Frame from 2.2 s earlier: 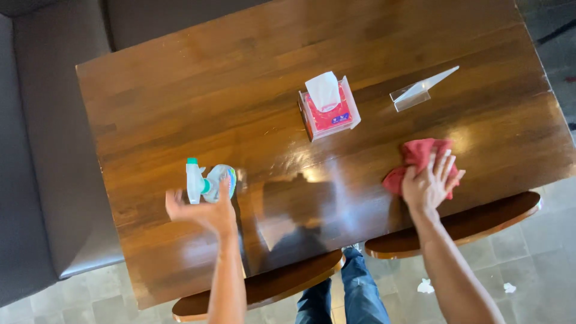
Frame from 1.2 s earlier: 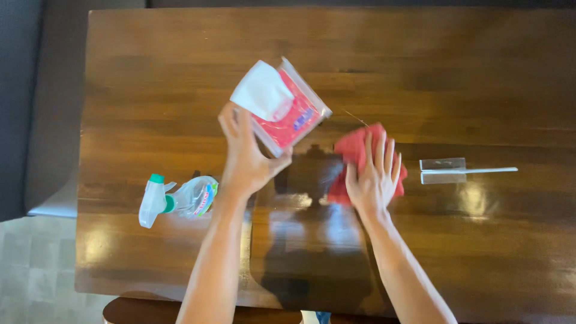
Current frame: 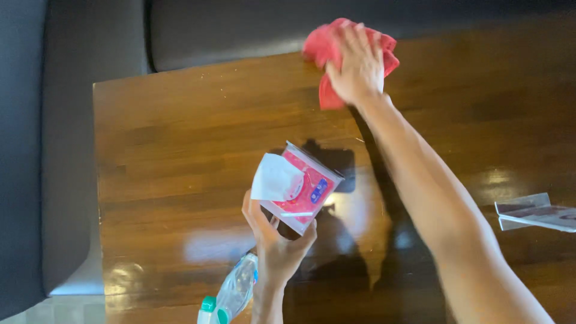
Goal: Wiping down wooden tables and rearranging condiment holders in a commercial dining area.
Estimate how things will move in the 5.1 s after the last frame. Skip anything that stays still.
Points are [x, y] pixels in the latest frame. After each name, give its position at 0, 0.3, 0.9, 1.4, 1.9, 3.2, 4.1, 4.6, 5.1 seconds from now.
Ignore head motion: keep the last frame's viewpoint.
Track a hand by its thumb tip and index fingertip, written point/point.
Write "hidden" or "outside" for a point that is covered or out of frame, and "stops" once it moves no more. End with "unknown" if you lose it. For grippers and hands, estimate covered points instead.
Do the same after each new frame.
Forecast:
red cleaning cloth: [347, 59] [369, 254] [425, 291] [474, 280] [535, 184] [479, 78] outside [542, 240] outside
clear holder with red tissue pack: [300, 189] [305, 182] [364, 235] [367, 230] stops
acrylic table number sign: [536, 215] [536, 215] [536, 215] [539, 219] [436, 215] [458, 225] [469, 221] [391, 315] [401, 303]
left hand: [314, 224]/[261, 186] [327, 220]/[264, 182] [366, 276]/[323, 205] [510, 241]/[504, 223] [407, 237]/[397, 225] [436, 233]/[437, 227] [443, 238]/[450, 227] [374, 318]/[368, 307] [386, 322]/[377, 284]
right hand: [333, 65]/[341, 32] [358, 283]/[350, 239] [405, 303]/[420, 264] [448, 269]/[448, 238] [522, 202]/[529, 171] [478, 85]/[489, 45] outside [526, 252]/[542, 226] outside

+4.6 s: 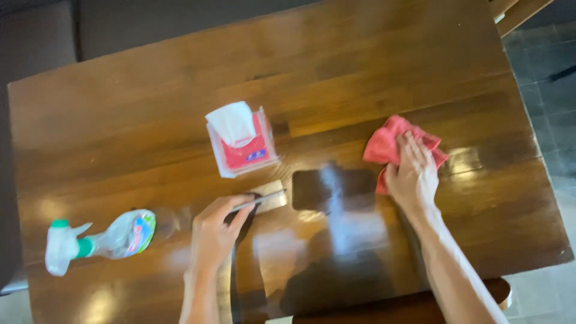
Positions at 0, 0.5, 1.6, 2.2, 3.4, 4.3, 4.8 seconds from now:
clear spray bottle with green and white nozzle: [108, 241] [108, 241] [108, 241] [154, 242] [334, 180] [347, 156] [348, 154]
red cleaning cloth: [402, 150] [318, 251] [252, 242] [473, 178] [449, 114] [547, 18] [354, 69]
acrylic table number sign: [261, 199] [268, 188] [250, 161] stops
left hand: [250, 204]/[244, 196] [261, 209]/[248, 174] [197, 210]/[171, 204] [161, 230]/[151, 220] [344, 165]/[344, 160] [358, 138]/[357, 133] [361, 136]/[358, 132]
right hand: [394, 163]/[401, 138] [311, 266]/[313, 238] [230, 271]/[216, 243] [449, 169]/[486, 162] [440, 119]/[450, 92] [505, 23]/outside [343, 95]/[336, 65]

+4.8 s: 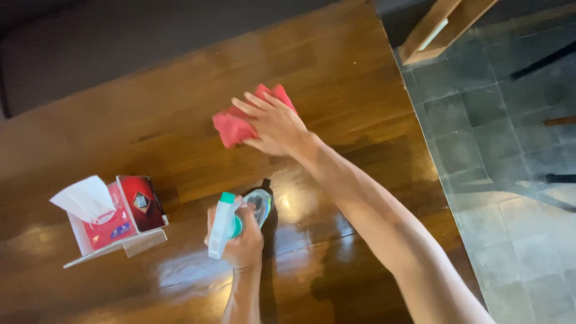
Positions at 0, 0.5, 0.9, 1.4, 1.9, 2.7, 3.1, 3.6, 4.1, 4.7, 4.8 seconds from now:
clear spray bottle with green and white nozzle: [243, 216] [246, 213] [235, 215] outside outside outside outside outside [23, 296] outside outside
red cleaning cloth: [250, 117] [355, 17] [317, 115] [245, 264] [247, 276] outside [271, 237] outside [259, 153] [122, 286] [108, 263]
left hand: [243, 204]/[238, 201] [247, 201]/[243, 200] [243, 203]/[235, 202] outside outside outside outside outside [43, 268]/[37, 266] outside outside
right hand: [242, 145]/[229, 115] [332, 29]/[353, 1] [305, 142]/[303, 104] [258, 293]/[245, 271] [243, 304]/[239, 260] outside [244, 256]/[261, 222] outside [256, 165]/[260, 129] [116, 308]/[118, 271] [105, 279]/[106, 245]

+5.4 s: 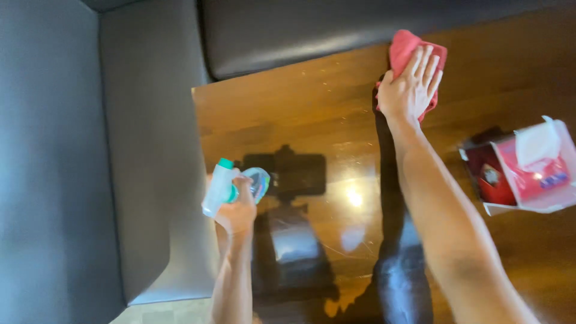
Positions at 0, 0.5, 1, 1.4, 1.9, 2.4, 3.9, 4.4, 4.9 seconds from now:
clear spray bottle with green and white nozzle: [239, 188] [236, 194] [243, 184] [160, 252] [224, 252] [226, 252] hidden hidden hidden
red cleaning cloth: [412, 70] [246, 119] [374, 65] [233, 252] [420, 107] outside outside outside [377, 312]
left hand: [237, 178]/[233, 175] [239, 180]/[237, 179] [247, 172]/[241, 172] [153, 239]/[150, 237] [225, 239]/[221, 234] [234, 241]/[200, 236] outside outside outside
right hand: [384, 76]/[413, 47] [262, 139]/[245, 105] [364, 78]/[382, 48] [245, 268]/[220, 251] [410, 124]/[429, 98] outside outside outside outside

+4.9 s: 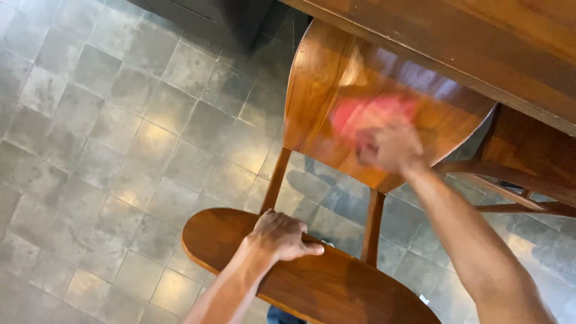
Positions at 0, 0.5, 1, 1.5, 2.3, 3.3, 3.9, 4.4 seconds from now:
red cleaning cloth: [371, 119] [316, 128] [445, 183] [525, 287] outside outside outside outside
wooden chair with oval backrest: [311, 270] [298, 275] [338, 226] [383, 95] [371, 80] stops
wooden chair with oval backrest: [531, 162] [531, 162] [531, 162] [531, 162] outside outside outside outside
left hand: [322, 255]/[297, 238] [335, 303]/[337, 260] [378, 279]/[399, 236] [511, 122]/[506, 38] outside outside outside outside
right hand: [367, 148]/[358, 134] [321, 157]/[297, 132] [437, 200]/[437, 178] [568, 309]/[560, 281] outside [555, 186]/[569, 166] outside outside

